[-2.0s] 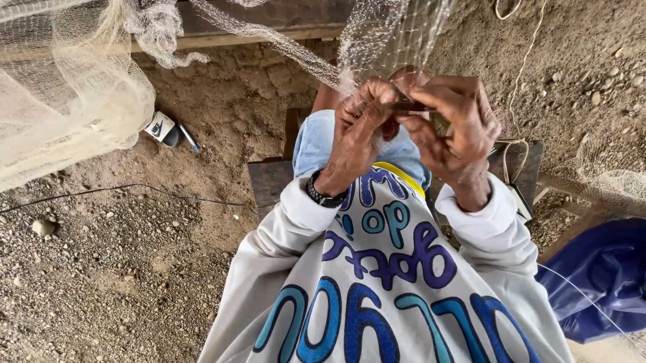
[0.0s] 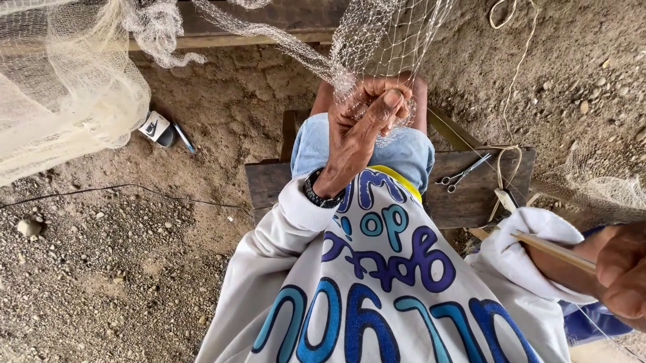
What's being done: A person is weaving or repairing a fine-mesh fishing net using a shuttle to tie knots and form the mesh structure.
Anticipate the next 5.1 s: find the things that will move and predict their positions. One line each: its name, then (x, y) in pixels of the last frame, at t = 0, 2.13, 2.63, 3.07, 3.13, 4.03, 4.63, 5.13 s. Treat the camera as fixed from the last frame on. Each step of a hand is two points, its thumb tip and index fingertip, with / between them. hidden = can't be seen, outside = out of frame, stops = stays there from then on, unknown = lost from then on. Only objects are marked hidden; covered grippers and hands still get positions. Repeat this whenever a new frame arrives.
white fine-mesh fishing net: (376, 45) (390, 55) (389, 54) (336, 33) (333, 33) (340, 24) (336, 23) (323, 21)
thin wooden netting shuttle: (570, 258) hidden hidden (573, 132) (537, 152) (513, 19) outside (512, 14)
left hand: (349, 83)/(405, 98) (419, 112)/(415, 104) (415, 113)/(414, 111) (358, 81)/(364, 75) (350, 82)/(355, 74) (346, 91)/(364, 85) (347, 96)/(359, 86) (329, 108)/(348, 97)

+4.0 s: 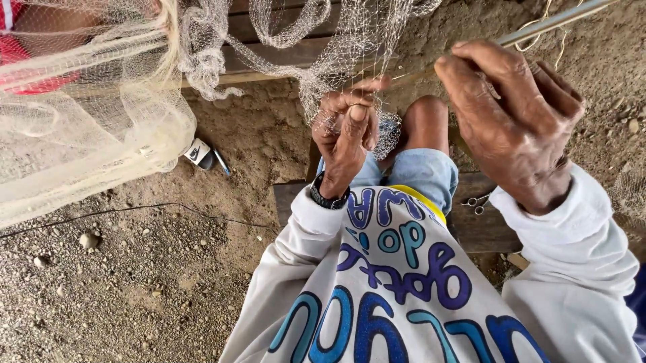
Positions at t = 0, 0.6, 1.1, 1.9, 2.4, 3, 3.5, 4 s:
white fine-mesh fishing net: (351, 55) (347, 56) (336, 55) (348, 55) (345, 65) (399, 72) (402, 80) (387, 73)
thin wooden netting shuttle: (500, 43) (463, 29) (496, 39) (447, 44) (464, 167) (563, 223) hidden hidden
left hand: (358, 111)/(373, 105) (359, 115)/(369, 106) (342, 125)/(360, 116) (354, 117)/(369, 109) (351, 117)/(364, 116) (398, 114)/(408, 117) (412, 125)/(422, 119) (364, 116)/(407, 120)
right hand: (444, 51)/(447, 68) (420, 41)/(420, 52) (448, 48)/(449, 61) (426, 51)/(421, 68) (504, 196)/(507, 193) (611, 217)/(612, 200) (494, 240)/(482, 235) (455, 258)/(455, 253)

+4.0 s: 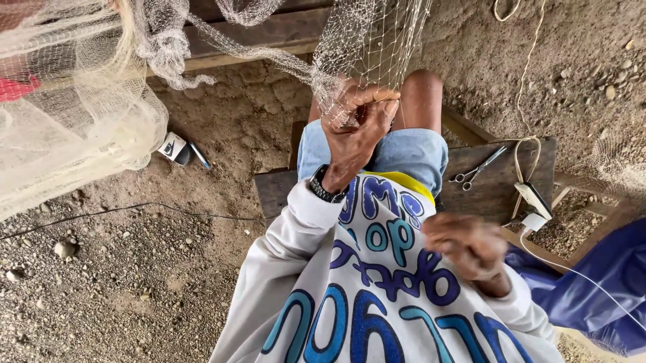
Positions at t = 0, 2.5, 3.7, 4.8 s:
white fine-mesh fishing net: (363, 48) (377, 31) (386, 48) (372, 51)
thin wooden netting shuttle: hidden (447, 209) (412, 164) hidden
left hand: (343, 98)/(387, 98) (353, 78)/(382, 74) (400, 97)/(393, 74) (361, 110)/(402, 92)
right hand: (444, 241)/(445, 236) (439, 210)/(427, 223) (413, 160)/(407, 158) (457, 174)/(452, 160)

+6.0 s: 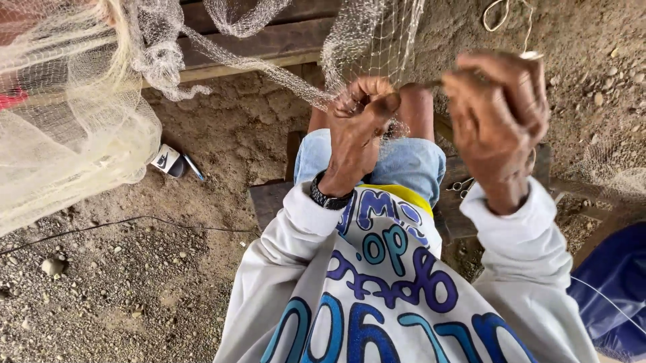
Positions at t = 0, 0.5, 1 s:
thin wooden netting shuttle: (469, 73) (435, 74) (478, 169)
left hand: (394, 98)/(394, 97) (383, 105)/(390, 97) (336, 100)/(389, 90)
right hand: (462, 64)/(462, 69) (430, 79)/(427, 78) (528, 211)/(520, 206)

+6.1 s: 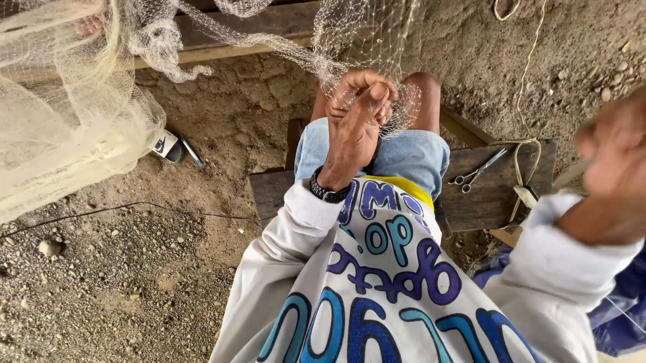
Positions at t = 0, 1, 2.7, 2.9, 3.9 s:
white fine-mesh fishing net: (358, 42) (369, 43) (366, 50) (360, 47) (307, 30)
thin wooden netting shuttle: hidden (434, 99) (593, 218) (586, 159) (444, 7)
left hand: (380, 92)/(384, 90) (392, 101)/(396, 90) (377, 97)/(379, 89) (381, 99)/(391, 86) (308, 111)/(346, 76)
right hand: outside/(641, 142) (430, 93)/(429, 92) (533, 220)/(565, 251) outside outside/(430, 14)

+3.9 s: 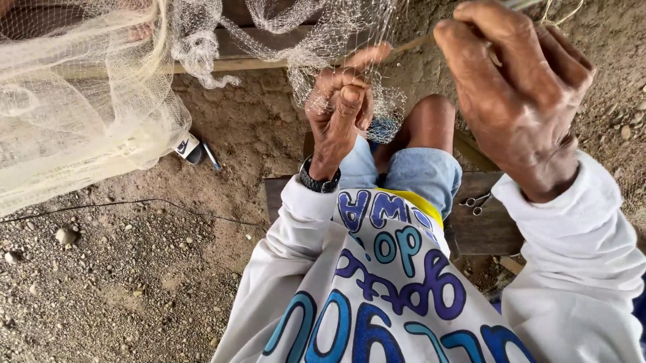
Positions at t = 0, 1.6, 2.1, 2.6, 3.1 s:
white fine-mesh fishing net: (338, 42) (388, 60) (375, 63) (382, 62) (377, 58)
thin wooden netting shuttle: (464, 24) (493, 206) (478, 218) hidden hidden
left hand: (332, 115)/(370, 85) (397, 107)/(404, 103) (357, 108)/(401, 108) (410, 121)/(380, 84) (392, 108)/(404, 106)
right hand: (450, 3)/(451, 29) (508, 207)/(500, 202) (478, 224)/(468, 217) (379, 244)/(369, 238) (431, 140)/(427, 139)

